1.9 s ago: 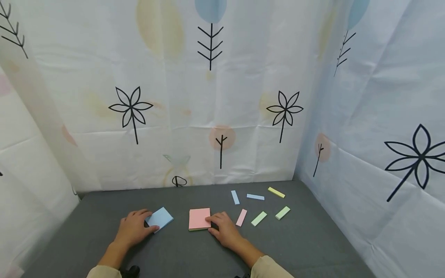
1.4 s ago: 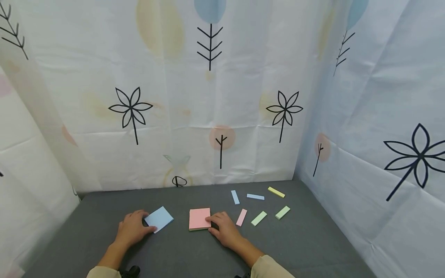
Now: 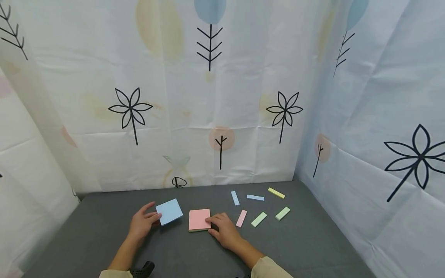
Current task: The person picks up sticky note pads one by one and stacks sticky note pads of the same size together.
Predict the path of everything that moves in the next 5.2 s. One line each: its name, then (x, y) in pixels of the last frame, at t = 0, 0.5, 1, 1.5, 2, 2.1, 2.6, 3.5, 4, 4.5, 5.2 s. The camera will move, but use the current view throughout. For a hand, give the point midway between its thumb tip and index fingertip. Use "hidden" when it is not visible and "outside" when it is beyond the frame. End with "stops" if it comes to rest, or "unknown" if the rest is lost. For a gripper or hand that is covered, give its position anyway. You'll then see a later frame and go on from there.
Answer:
blue square sticky note pad: (169, 212) (183, 215) (191, 216) (192, 216) (191, 215) (192, 216) (194, 216) (199, 219) stops
pink-topped stack of square sticky note pads: (200, 219) (200, 219) (200, 219) (200, 219) (200, 219) (200, 219) (200, 219) (201, 229) stops
left hand: (155, 210) (170, 212) (180, 214) (187, 223) (190, 225) stops

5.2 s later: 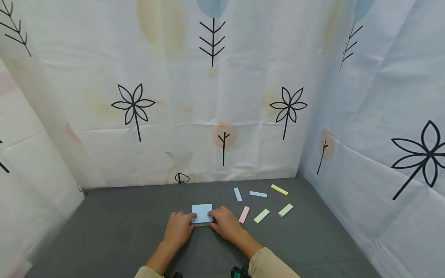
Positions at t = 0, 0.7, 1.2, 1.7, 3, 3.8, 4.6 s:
blue square sticky note pad: (202, 214) (200, 203) (200, 197) stops
pink-topped stack of square sticky note pads: (202, 225) (200, 213) (200, 206) stops
left hand: (194, 224) (192, 211) (192, 204) (192, 204) (193, 208) stops
right hand: (207, 221) (205, 210) (205, 203) (205, 202) (205, 204) (221, 217) (240, 222)

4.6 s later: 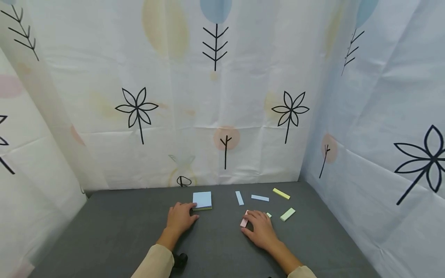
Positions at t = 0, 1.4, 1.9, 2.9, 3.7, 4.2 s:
narrow pink sticky note pad: (245, 219) (225, 216) stops
right hand: (242, 225) (223, 224) (222, 225) (223, 218) (223, 220) (223, 222)

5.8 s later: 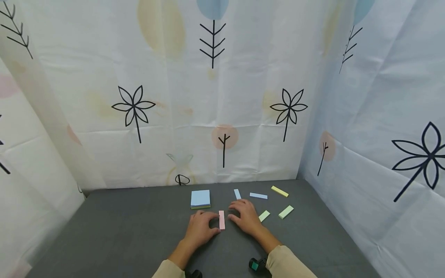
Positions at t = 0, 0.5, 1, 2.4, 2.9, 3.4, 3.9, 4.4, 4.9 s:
narrow blue sticky note pad: (237, 195) (237, 195) (237, 196) (237, 202) stops
right hand: (228, 213) (233, 208) (235, 207) (235, 210) (235, 208) (236, 206) (237, 200) stops

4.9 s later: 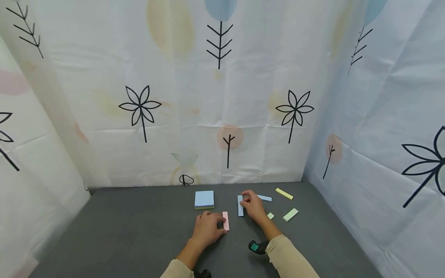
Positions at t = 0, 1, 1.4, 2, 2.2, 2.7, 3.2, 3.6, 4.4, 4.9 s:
narrow pink sticky note pad: (226, 221) (226, 225) (226, 227) (226, 230) (226, 230) hidden hidden hidden hidden hidden
narrow blue sticky note pad: (241, 205) (229, 210) (227, 214) (226, 219) stops
right hand: (240, 201) (228, 205) (226, 208) (225, 212) (224, 213) (224, 214) (225, 214) (227, 215) (246, 203) (256, 199)

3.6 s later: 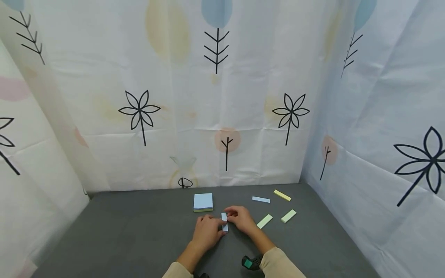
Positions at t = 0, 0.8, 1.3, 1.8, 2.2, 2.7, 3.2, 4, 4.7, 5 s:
right hand: (226, 216) (245, 205) (254, 201) (256, 201) (255, 203) (254, 207) (256, 209) (256, 209) (261, 204) (263, 202)

